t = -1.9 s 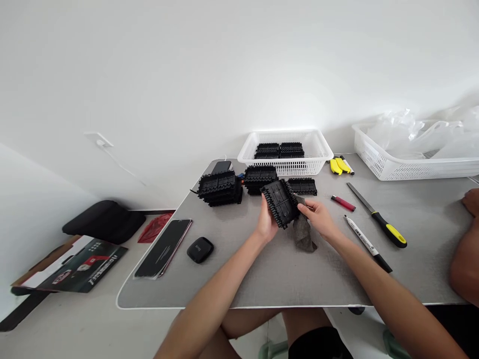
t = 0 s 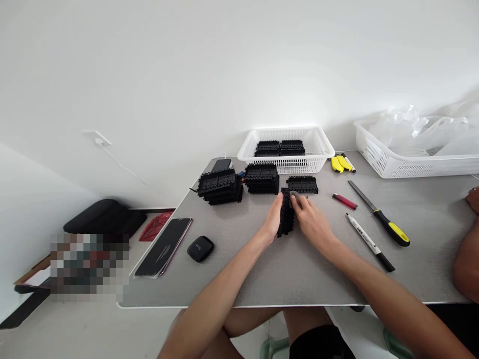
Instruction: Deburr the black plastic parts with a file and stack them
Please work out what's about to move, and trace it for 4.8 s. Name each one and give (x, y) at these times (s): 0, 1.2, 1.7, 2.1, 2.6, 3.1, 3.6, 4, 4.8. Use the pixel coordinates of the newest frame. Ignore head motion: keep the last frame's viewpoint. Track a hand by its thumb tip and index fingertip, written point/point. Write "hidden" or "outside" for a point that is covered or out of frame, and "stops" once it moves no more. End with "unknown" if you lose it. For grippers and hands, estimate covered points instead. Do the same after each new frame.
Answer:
black ribbed plastic tray: (285, 212) (290, 215) (277, 203) (277, 203) (287, 215) (270, 200) (280, 204) (281, 204) (264, 195)
gray cloth: (295, 198) (296, 199) (283, 211) (292, 212) (304, 238) (279, 221) (300, 222) (280, 207) (356, 219)
left hand: (280, 196)/(287, 193) (283, 199)/(295, 199) (263, 190)/(280, 193) (262, 190)/(282, 193) (281, 197)/(296, 200) (255, 188)/(277, 190) (268, 192)/(283, 193) (270, 195)/(283, 198) (249, 185)/(267, 180)
right hand: (302, 212)/(288, 197) (301, 207)/(291, 193) (290, 222)/(276, 211) (300, 213)/(287, 209) (294, 208)/(282, 199) (285, 229)/(268, 226) (305, 203)/(295, 191) (290, 220)/(276, 203) (325, 200)/(315, 195)

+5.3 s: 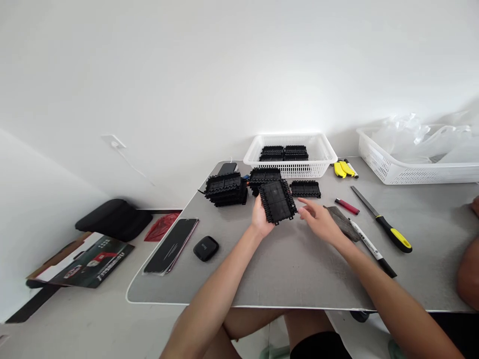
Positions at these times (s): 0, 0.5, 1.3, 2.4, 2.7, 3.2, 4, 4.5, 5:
black ribbed plastic tray: (278, 200) (296, 195) (295, 194) (303, 198) (303, 199) (303, 199) (300, 198) (300, 199) (302, 203)
white marker with black cap: (371, 247) (371, 247) (364, 220) (327, 204) (327, 204) (327, 203) (327, 216) (328, 216) (336, 215)
left hand: (265, 189)/(283, 188) (288, 202)/(290, 198) (288, 199)/(288, 196) (293, 205)/(294, 198) (293, 205)/(294, 198) (293, 205)/(294, 198) (292, 202)/(293, 201) (293, 202)/(293, 201) (295, 205)/(295, 205)
right hand: (300, 209)/(297, 200) (304, 206)/(305, 211) (366, 218)/(358, 210) (312, 207)/(314, 212) (311, 207)/(313, 212) (312, 205)/(313, 211) (313, 211)/(310, 208) (313, 210)/(310, 208) (320, 206)/(319, 200)

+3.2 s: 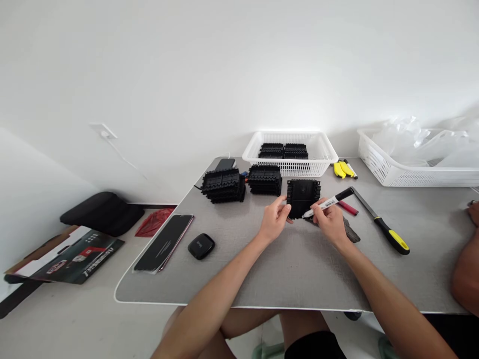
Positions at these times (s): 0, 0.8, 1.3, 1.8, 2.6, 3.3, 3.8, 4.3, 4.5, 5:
black ribbed plastic tray: (303, 198) (300, 198) (300, 198) (302, 202) (309, 208) (304, 202) (300, 201) (303, 209) (296, 194) (268, 124)
white marker with black cap: (329, 203) (329, 217) (329, 217) (339, 216) (338, 211) (354, 198) (368, 219) (376, 242) stops
left hand: (292, 205)/(293, 197) (291, 202)/(292, 200) (292, 201)/(292, 200) (294, 204)/(294, 204) (302, 211)/(301, 208) (295, 206)/(296, 206) (288, 201)/(291, 200) (288, 195)/(295, 202) (284, 176)/(289, 187) (261, 113)/(255, 118)
right hand: (312, 205)/(312, 211) (313, 211)/(310, 208) (313, 210)/(309, 208) (320, 206)/(319, 201) (322, 202)/(321, 197) (343, 202)/(343, 187) (366, 234)/(357, 223) (343, 203)/(337, 200) (311, 181)/(313, 194) (278, 127)/(283, 132)

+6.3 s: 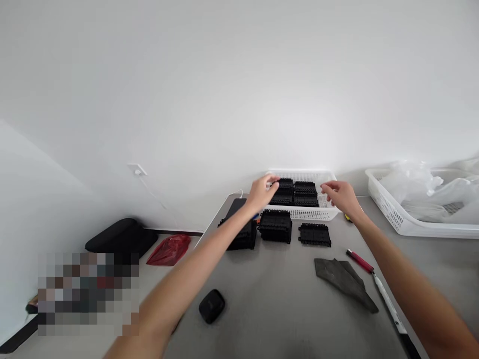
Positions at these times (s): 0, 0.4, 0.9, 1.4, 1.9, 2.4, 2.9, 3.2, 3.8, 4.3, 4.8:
black ribbed plastic tray: (314, 234) (314, 234) (319, 235) (322, 248) (316, 257) (309, 252) (309, 253) (312, 251) (314, 252) (312, 254) (317, 254)
red lighter: (360, 261) (360, 261) (360, 261) (360, 261) (360, 261) (358, 253) (338, 257) (342, 260) (348, 257) (355, 256) (309, 272)
left hand: (278, 184)/(281, 180) (304, 246)/(306, 236) (308, 240)/(311, 239) (304, 260)/(307, 258) (303, 267)/(296, 240) (303, 267)/(292, 238) (302, 266)/(294, 239) (303, 265)/(299, 247) (307, 269)/(302, 249) (306, 270)/(300, 248) (309, 272)/(304, 250)
right hand: (322, 188)/(320, 192) (341, 245)/(337, 244) (347, 248)/(342, 244) (337, 255)/(337, 261) (333, 259)/(332, 262) (356, 251)/(358, 248) (342, 250)/(334, 254) (346, 251)/(337, 264) (334, 253)/(335, 251) (348, 249)/(345, 256) (309, 256)/(313, 281)

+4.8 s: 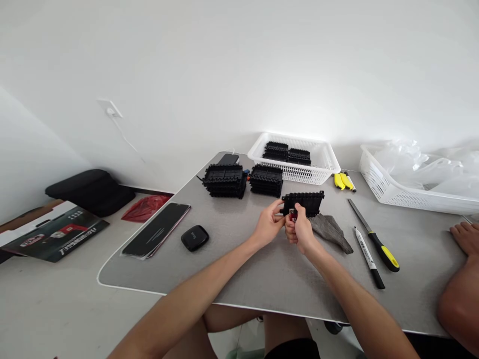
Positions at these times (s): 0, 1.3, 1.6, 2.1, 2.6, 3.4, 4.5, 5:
black ribbed plastic tray: (303, 202) (301, 202) (301, 202) (291, 193) (302, 205) (298, 208) (303, 209) (302, 207)
red lighter: (293, 215) (307, 210) (318, 209) (330, 202) (329, 203) hidden (302, 209) (308, 208)
left hand: (293, 218)/(290, 202) (292, 216)/(289, 202) (290, 215)/(287, 202) (287, 211)/(280, 197) (294, 217)/(292, 206) (293, 221)/(289, 198) (292, 223)/(294, 206) (293, 222)/(293, 205)
right hand: (294, 205)/(295, 225) (306, 204)/(308, 217) (317, 202)/(318, 215) (325, 194)/(319, 203) (315, 198)/(314, 202) unknown

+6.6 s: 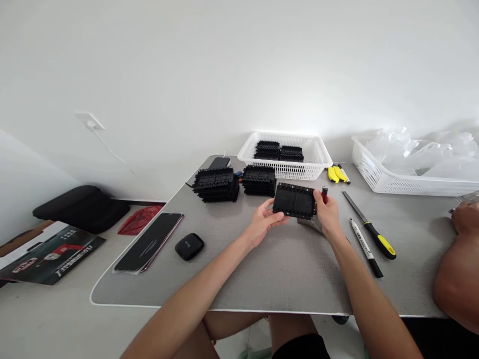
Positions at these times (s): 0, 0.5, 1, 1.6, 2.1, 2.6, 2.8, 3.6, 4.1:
black ribbed plastic tray: (294, 200) (298, 206) (289, 199) (294, 200) (297, 202) (295, 202) (294, 201) (285, 197) (301, 205)
red lighter: (325, 195) (325, 196) (327, 196) (288, 212) (289, 212) (304, 206) (312, 204) (311, 201) (323, 197)
left hand: (286, 215)/(283, 203) (291, 222)/(289, 206) (286, 216)/(282, 203) (291, 219)/(286, 202) (292, 222)/(288, 202) (291, 219)/(286, 204) (291, 218)/(285, 203) (289, 217)/(280, 199) (296, 226)/(297, 212)
right hand: (314, 190)/(313, 200) (315, 190)/(312, 197) (333, 186)/(322, 204) (288, 204)/(291, 221) (289, 205)/(293, 219) (303, 200)/(306, 213) (311, 197)/(313, 211) (300, 197)/(306, 206) (313, 191)/(309, 198)

